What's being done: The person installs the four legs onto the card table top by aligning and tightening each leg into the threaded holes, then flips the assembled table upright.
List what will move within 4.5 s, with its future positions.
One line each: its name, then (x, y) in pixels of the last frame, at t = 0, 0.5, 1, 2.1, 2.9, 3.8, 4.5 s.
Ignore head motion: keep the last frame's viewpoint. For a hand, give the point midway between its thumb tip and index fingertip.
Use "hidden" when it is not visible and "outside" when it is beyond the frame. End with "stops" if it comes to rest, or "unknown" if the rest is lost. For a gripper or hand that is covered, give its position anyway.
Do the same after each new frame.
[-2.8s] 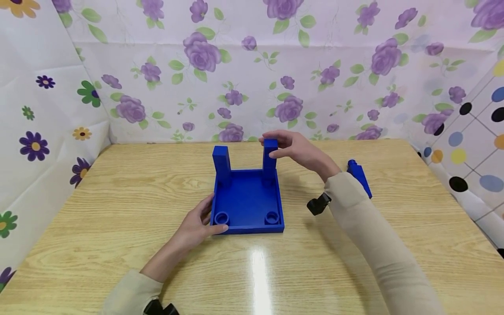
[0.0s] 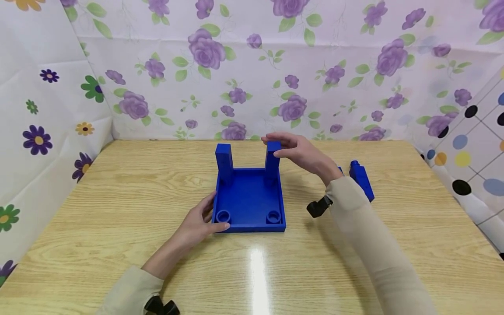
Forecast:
right hand: (266, 145) (266, 150) (266, 150) (264, 149) (266, 150) (265, 154) (268, 155)

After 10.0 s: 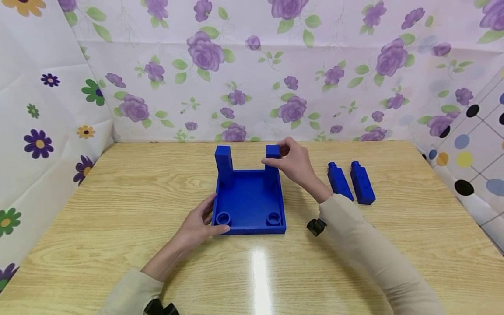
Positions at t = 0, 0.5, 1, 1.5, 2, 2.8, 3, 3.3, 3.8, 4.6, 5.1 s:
blue table leg: (339, 181) (339, 181) (339, 181) (339, 181) (339, 183) (330, 183) (327, 181) (323, 175) (321, 175) (274, 180) (231, 192)
right hand: (267, 156) (267, 155) (275, 159) (322, 177) (334, 184) (330, 191) (329, 187) (327, 178) (325, 163) (268, 165) (223, 178)

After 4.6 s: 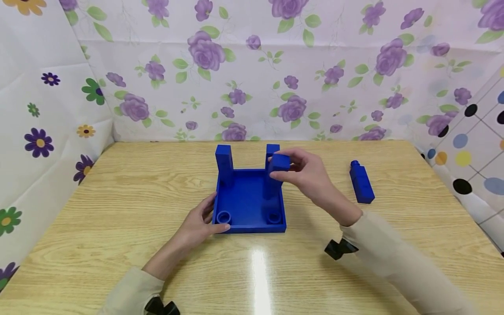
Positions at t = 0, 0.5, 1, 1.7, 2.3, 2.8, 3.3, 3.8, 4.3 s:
blue table leg: (276, 177) (233, 188) (220, 199) (220, 202) stops
right hand: (268, 164) (224, 177) (208, 187) (211, 191) (215, 193) (216, 195) (212, 198) (211, 190) (213, 192)

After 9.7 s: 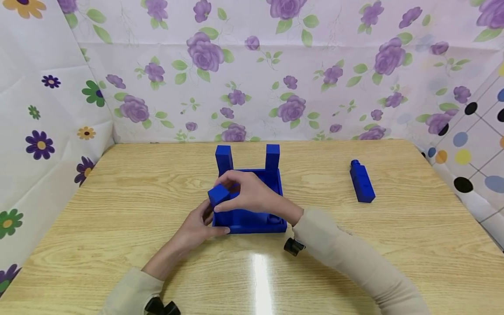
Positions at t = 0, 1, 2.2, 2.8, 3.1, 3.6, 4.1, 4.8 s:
right hand: (214, 197) (207, 197) (212, 196) (214, 196) (233, 189) (300, 163) (355, 170) (356, 187)

